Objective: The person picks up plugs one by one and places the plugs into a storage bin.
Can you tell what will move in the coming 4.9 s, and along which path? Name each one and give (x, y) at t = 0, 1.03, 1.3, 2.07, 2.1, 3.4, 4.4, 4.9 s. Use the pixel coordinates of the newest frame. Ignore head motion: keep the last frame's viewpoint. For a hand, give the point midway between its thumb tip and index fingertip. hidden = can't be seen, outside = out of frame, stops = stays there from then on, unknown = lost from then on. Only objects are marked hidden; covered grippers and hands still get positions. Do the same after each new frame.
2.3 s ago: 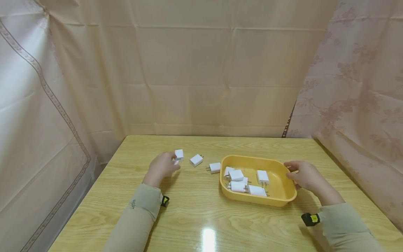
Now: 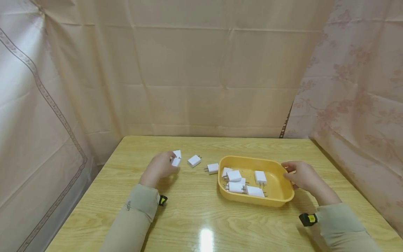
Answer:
white USB charger plug: (176, 161) (193, 153) (199, 152) (220, 155) (222, 156) (245, 164) (246, 172) (244, 172)
left hand: (177, 163) (194, 153) (200, 152) (220, 156) (221, 157) (243, 164) (244, 170) (243, 167)

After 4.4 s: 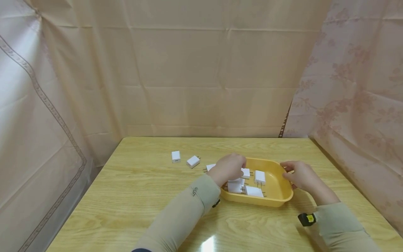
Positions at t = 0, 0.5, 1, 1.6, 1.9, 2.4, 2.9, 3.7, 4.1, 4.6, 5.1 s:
left hand: (243, 170) (242, 168) (233, 159) (223, 154) (216, 150) (202, 144) (191, 141) (186, 144) (184, 146) (182, 150) (179, 157)

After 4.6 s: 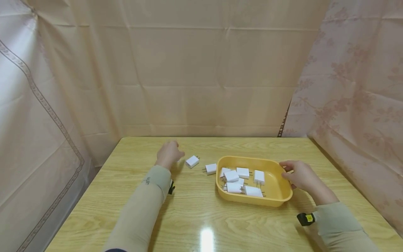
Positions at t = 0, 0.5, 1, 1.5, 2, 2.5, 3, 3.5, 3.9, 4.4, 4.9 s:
white USB charger plug: hidden hidden hidden hidden (178, 151) (181, 149) (185, 147) (192, 145) (198, 145) (209, 148) (220, 153)
left hand: (181, 150) (178, 157) (177, 156) (176, 157) (177, 157) (182, 151) (186, 149) (193, 146) (200, 146) (210, 149) (221, 153)

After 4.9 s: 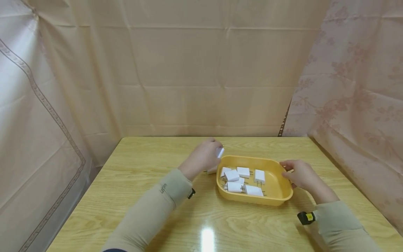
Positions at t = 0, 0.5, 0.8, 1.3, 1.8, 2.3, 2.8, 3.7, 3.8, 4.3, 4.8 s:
white USB charger plug: (220, 153) (231, 162) (236, 168) (240, 171) (244, 174) (253, 181) stops
left hand: (222, 153) (233, 163) (238, 169) (241, 173) (244, 174) (243, 175) (243, 174) (234, 158) (231, 156) (218, 150) (208, 150)

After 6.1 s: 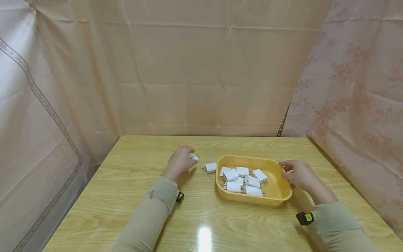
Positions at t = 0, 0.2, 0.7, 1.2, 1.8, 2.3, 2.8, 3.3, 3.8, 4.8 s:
white USB charger plug: (194, 158) (194, 158) (194, 159) (194, 159) (194, 159) (194, 155) (200, 151) (207, 151) (214, 155) (236, 164)
left hand: (197, 156) (196, 157) (195, 159) (193, 160) (193, 159) (194, 154) (199, 153) (207, 153) (214, 155) (235, 165)

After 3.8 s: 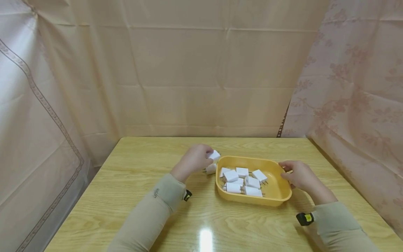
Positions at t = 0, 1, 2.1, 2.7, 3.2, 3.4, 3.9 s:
white USB charger plug: (214, 155) (235, 165) (234, 169) stops
left hand: (214, 156) (235, 165) (234, 167) (225, 161) (216, 158) stops

